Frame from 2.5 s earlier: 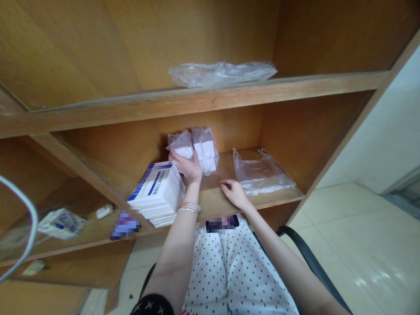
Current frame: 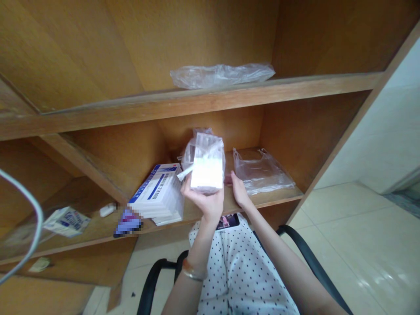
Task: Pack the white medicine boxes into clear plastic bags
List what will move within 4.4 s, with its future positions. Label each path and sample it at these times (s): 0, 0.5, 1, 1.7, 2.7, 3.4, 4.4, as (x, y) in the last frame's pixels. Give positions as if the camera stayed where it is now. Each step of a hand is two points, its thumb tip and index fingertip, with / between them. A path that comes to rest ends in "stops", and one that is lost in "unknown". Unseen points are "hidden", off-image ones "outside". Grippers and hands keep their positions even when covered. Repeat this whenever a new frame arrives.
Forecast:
bundle of white medicine boxes: (207, 168) (222, 190) (223, 194) (223, 193) (221, 192) (220, 185) (223, 186)
clear plastic bag: (204, 163) (220, 185) (221, 189) (221, 188) (220, 188) (222, 195) (224, 204)
left hand: (219, 179)/(191, 175) (232, 206)/(214, 192) (178, 209)/(154, 194) (180, 195)/(145, 194) (222, 189)/(225, 179) (222, 203)/(224, 204) (207, 177)/(210, 175)
right hand: (233, 173)/(223, 176) (229, 175)/(223, 173) (232, 175)/(226, 178) (232, 175)/(227, 180) (220, 191)/(213, 189) (237, 202)/(235, 206) (224, 166)/(221, 174)

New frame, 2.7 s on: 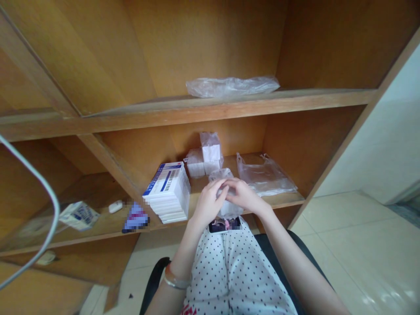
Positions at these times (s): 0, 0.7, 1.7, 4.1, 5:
bundle of white medicine boxes: (226, 192) (226, 185) (227, 188) (195, 193) (195, 193)
clear plastic bag: (225, 189) (228, 195) (227, 205) (242, 188) (227, 190)
left hand: (227, 190)/(230, 181) (227, 202)/(229, 204) (211, 178)/(215, 177) unknown
right hand: (225, 192)/(219, 189) (241, 202)/(240, 206) (228, 169)/(225, 176) (236, 186)/(227, 181) (248, 202)/(244, 189)

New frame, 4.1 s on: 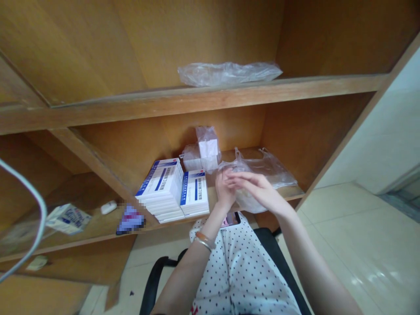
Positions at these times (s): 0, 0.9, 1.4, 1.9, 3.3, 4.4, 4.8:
clear plastic bag: (241, 186) (226, 188) (217, 199) (217, 211) (235, 185) (230, 176) (233, 174)
right hand: (235, 183)/(225, 179) (248, 200)/(244, 186) (242, 200)/(236, 194) (234, 207)/(231, 188) (262, 167)/(259, 170) (254, 197)/(255, 212) (257, 191)/(258, 202)

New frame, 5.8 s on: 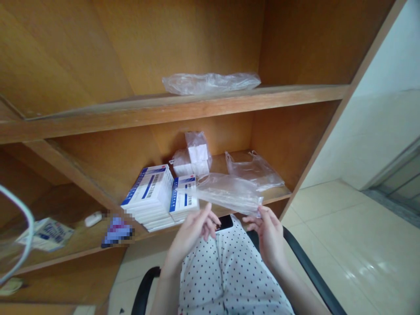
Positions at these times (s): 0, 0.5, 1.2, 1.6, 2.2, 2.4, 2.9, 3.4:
clear plastic bag: (230, 192) (219, 198) (237, 182) (255, 174) (253, 175) (250, 175) (248, 173) (245, 176)
left hand: (211, 204)/(218, 222) (210, 200)/(218, 202) (230, 178)/(231, 171) (238, 176)/(237, 168) (241, 173)/(233, 164) (244, 173)/(241, 170) (242, 172)/(235, 166) (239, 174)/(233, 167)
right hand: (260, 207)/(257, 210) (250, 200)/(240, 210) (261, 181)/(257, 177) (279, 174)/(275, 168) (270, 172)/(269, 160) (256, 165)/(254, 156) (251, 168)/(256, 162) (246, 167)/(253, 159)

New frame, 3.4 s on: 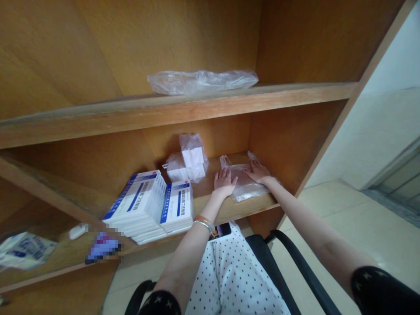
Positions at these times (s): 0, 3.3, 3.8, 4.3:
bundle of white medicine boxes: (177, 169) hidden hidden (216, 190)
clear plastic bag: (175, 164) hidden hidden (209, 180)
left hand: (237, 178)/(231, 171) (200, 190)/(201, 183) (197, 190)/(202, 184) (203, 189)/(201, 182)

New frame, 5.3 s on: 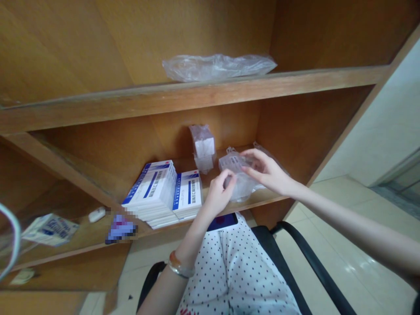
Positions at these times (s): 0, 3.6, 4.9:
bundle of white medicine boxes: (238, 173) hidden (180, 179)
clear plastic bag: (239, 180) hidden (232, 171)

